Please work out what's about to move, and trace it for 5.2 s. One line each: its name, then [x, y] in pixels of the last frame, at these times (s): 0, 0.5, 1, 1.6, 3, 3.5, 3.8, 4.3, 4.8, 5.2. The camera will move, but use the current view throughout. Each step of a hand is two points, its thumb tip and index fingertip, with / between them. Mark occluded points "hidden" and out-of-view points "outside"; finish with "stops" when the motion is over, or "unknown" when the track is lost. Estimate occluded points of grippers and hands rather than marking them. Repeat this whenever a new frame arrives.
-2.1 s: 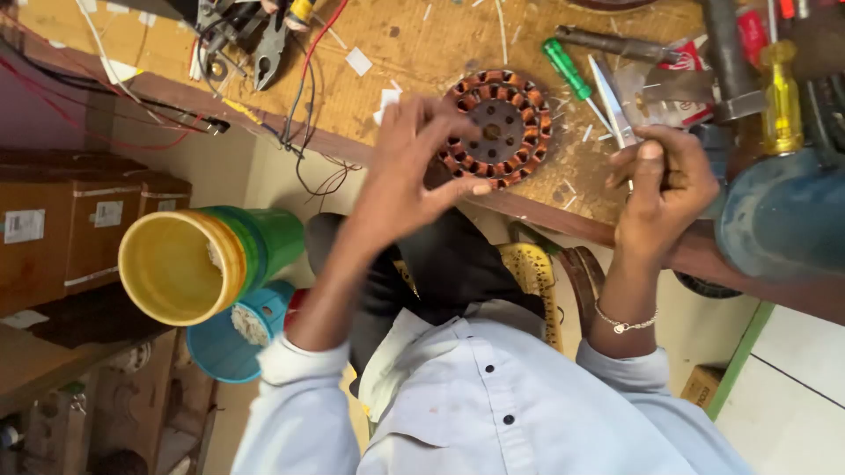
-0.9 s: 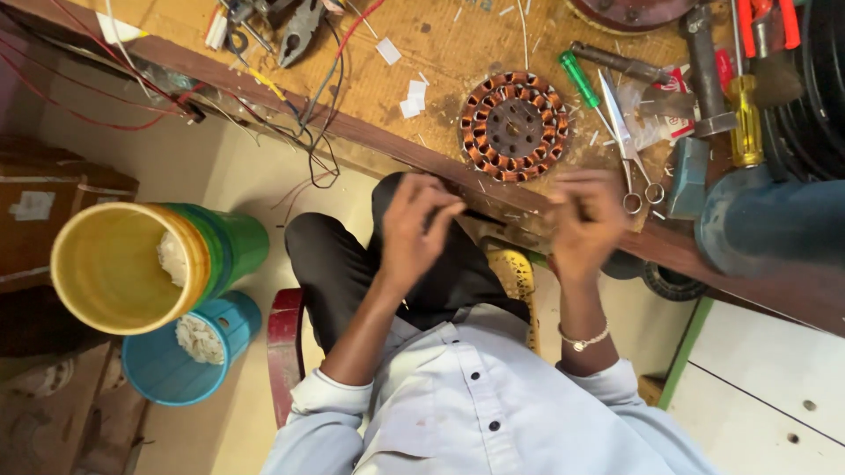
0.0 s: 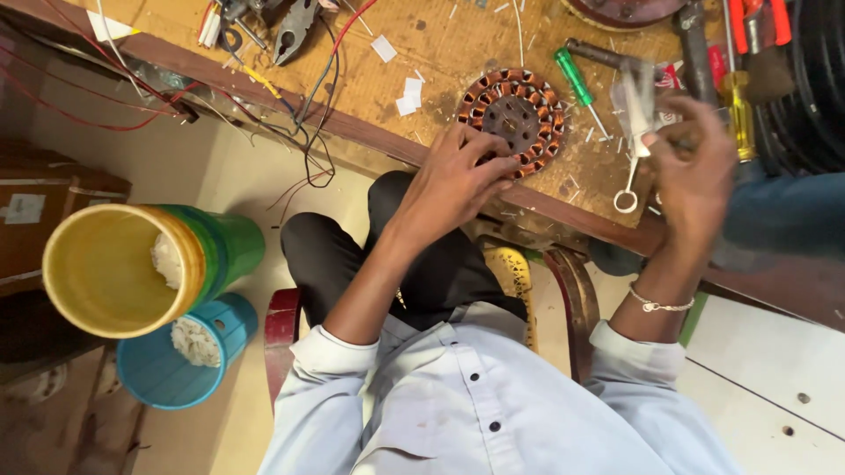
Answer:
steel scissors: [640, 139] [532, 279] [595, 276] [681, 251] [524, 309] [521, 267] [520, 257] [499, 277] [504, 222] [489, 223]
left hand: [509, 187]/[517, 160] [482, 201]/[510, 174] [500, 185]/[519, 160] [490, 196]/[494, 155] [475, 185]/[465, 177] [465, 205]/[473, 209] [467, 210]/[475, 212] [484, 190]/[496, 193] [460, 232]/[468, 236] [463, 232]/[475, 238]
right hand: [644, 141]/[668, 101] [537, 270]/[519, 268] [617, 262]/[592, 252] [672, 303]/[686, 219] [539, 325]/[538, 309] [542, 233]/[517, 236] [513, 256]/[507, 241] [492, 277]/[484, 265] [505, 220]/[503, 205] [508, 228]/[493, 206]

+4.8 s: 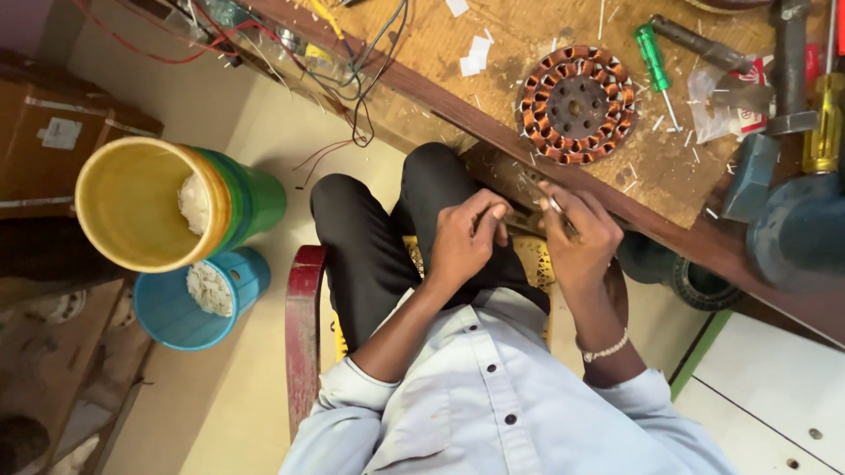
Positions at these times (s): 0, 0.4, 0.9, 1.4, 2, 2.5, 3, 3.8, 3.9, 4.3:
steel scissors: [551, 201] [536, 198] [538, 226] [514, 268] [550, 238] [535, 213] [537, 215] [547, 260] [554, 255] [567, 195]
left hand: [500, 207]/[507, 213] [502, 208]/[512, 216] [504, 203]/[519, 205] [493, 219]/[529, 193] [493, 186]/[500, 205] [494, 198]/[500, 211] [492, 198]/[499, 214] [499, 195]/[529, 163] [496, 177]/[503, 155] [507, 184]/[515, 200]
right hand: [547, 202]/[549, 185] [550, 210]/[540, 183] [535, 237]/[537, 218] [513, 268]/[507, 256] [547, 244]/[544, 233] [533, 208]/[535, 202] [534, 203]/[531, 202] [540, 258]/[533, 259] [546, 255]/[540, 255] [562, 204]/[568, 188]

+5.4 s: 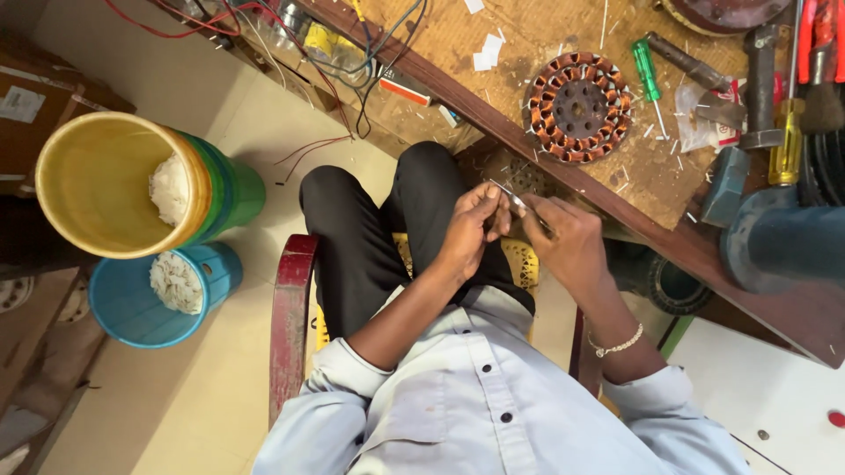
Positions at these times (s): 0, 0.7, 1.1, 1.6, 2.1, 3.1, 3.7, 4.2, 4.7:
steel scissors: [518, 205] [603, 178] [592, 179] [543, 232] [612, 222] [547, 189] [570, 261] [588, 239] [535, 221]
left hand: [495, 187]/[502, 206] [517, 210]/[516, 223] [516, 207]/[516, 220] [523, 188]/[539, 188] [523, 202]/[531, 208] [514, 223]/[522, 228] [517, 216]/[543, 167] [523, 198]/[520, 206] [506, 205]/[514, 220]
right hand: [528, 209]/[529, 197] [574, 173]/[579, 160] [561, 182]/[575, 154] [536, 226]/[536, 222] [605, 226]/[611, 208] [558, 210]/[553, 193] [568, 263]/[566, 252] [584, 241]/[585, 228] [544, 214]/[546, 198]

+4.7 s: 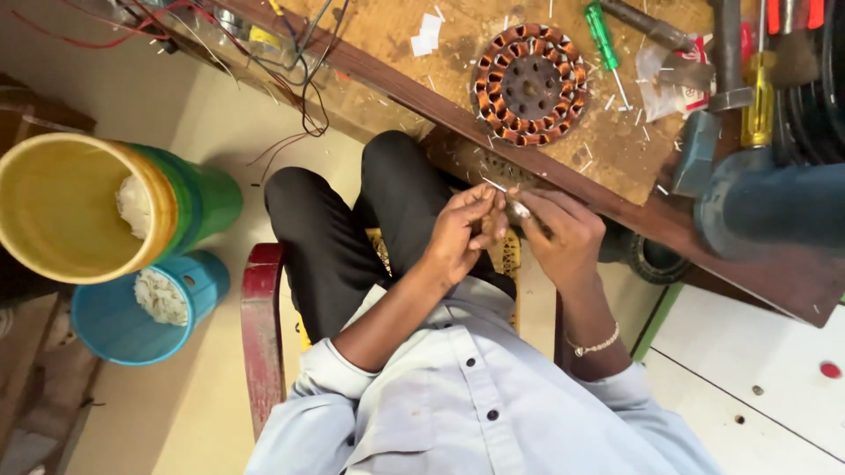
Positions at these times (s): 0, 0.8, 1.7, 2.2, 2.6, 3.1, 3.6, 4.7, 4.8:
steel scissors: [518, 207] [515, 196] [599, 172] [538, 190] [550, 171] [528, 185] [529, 198] [728, 66] [728, 66]
round copper-wound fan stator: [531, 86] [531, 86] [531, 86] [531, 86] [531, 86] [531, 86] [531, 86] [545, 76] [549, 75]
left hand: [488, 190]/[497, 206] [498, 189]/[509, 199] [498, 173]/[494, 168] [492, 187]/[501, 201] [490, 192]/[501, 193] [508, 176]/[514, 184] [510, 185]/[516, 197] [399, 214]/[406, 208] [393, 217]/[399, 213]
right hand: [527, 198]/[527, 181] [537, 202]/[535, 178] [596, 176]/[605, 157] [527, 185]/[529, 172] [538, 179]/[538, 165] [542, 190]/[542, 168] [546, 202]/[543, 181] [497, 124]/[511, 6] [502, 124]/[519, 9]

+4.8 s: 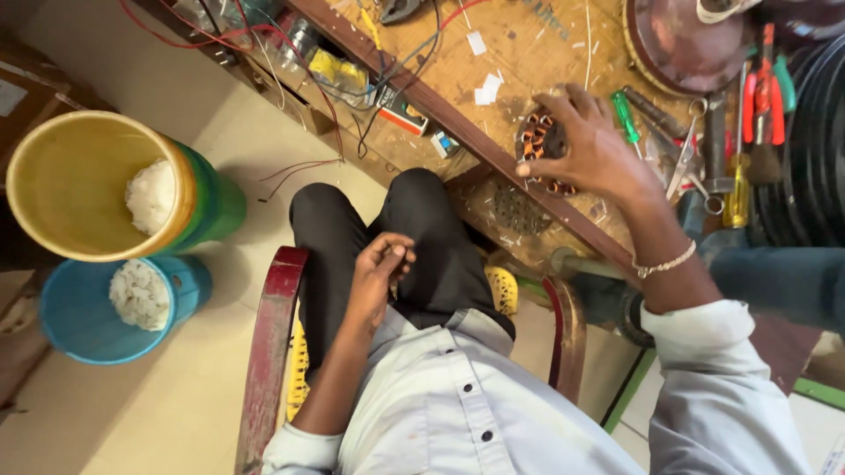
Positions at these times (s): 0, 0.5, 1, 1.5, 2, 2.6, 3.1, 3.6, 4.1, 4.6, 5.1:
round copper-wound fan stator: [554, 150] [565, 148] [568, 149] [564, 168] stops
left hand: [402, 249]/[408, 247] [388, 244]/[405, 250] [393, 236]/[408, 239] [429, 250]/[434, 253] [301, 265]/[286, 255] [295, 257]/[263, 256] [300, 279]/[309, 307] [314, 278]/[311, 303] [299, 252]/[279, 268] [282, 235]/[265, 244] [301, 272]/[293, 284]
right hand: [517, 181]/[541, 95] [538, 170]/[554, 103] [580, 202]/[541, 133] [578, 239]/[579, 177] [680, 239]/[671, 237] [673, 239]/[667, 235] [668, 233]/[667, 230] [617, 253]/[620, 246] [644, 193]/[643, 192] [628, 220]/[635, 216] [587, 187]/[592, 185]

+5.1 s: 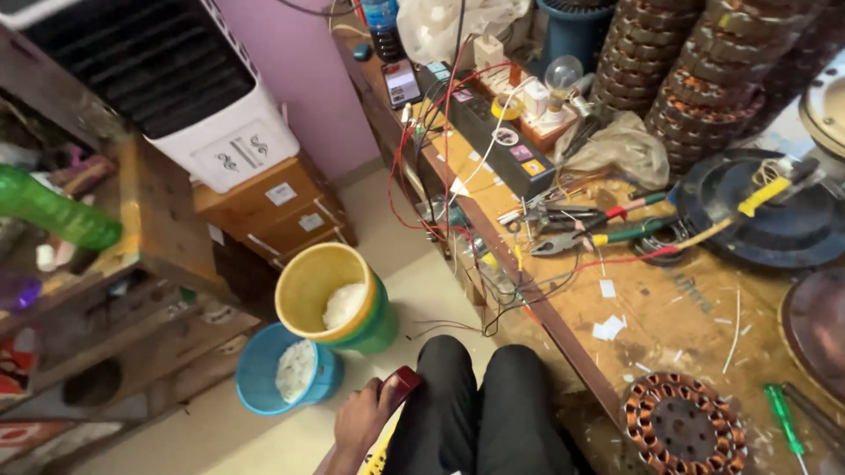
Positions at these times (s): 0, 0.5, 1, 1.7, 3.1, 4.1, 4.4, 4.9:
round copper-wound fan stator: [684, 427] [684, 427] [684, 427] [680, 391] [693, 379] [661, 383] stops
left hand: [390, 378]/[378, 386] [378, 383]/[360, 392] [355, 363]/[342, 363] [613, 425]/[734, 420] [635, 402]/[646, 380] [706, 425]/[716, 406] [715, 419]/[725, 397] [706, 413]/[721, 398]
right hand: [709, 434]/[716, 434] [692, 426]/[697, 425] outside outside [712, 465]/[710, 460] [725, 442]/[718, 451] [728, 442]/[723, 452] [729, 440]/[721, 445]

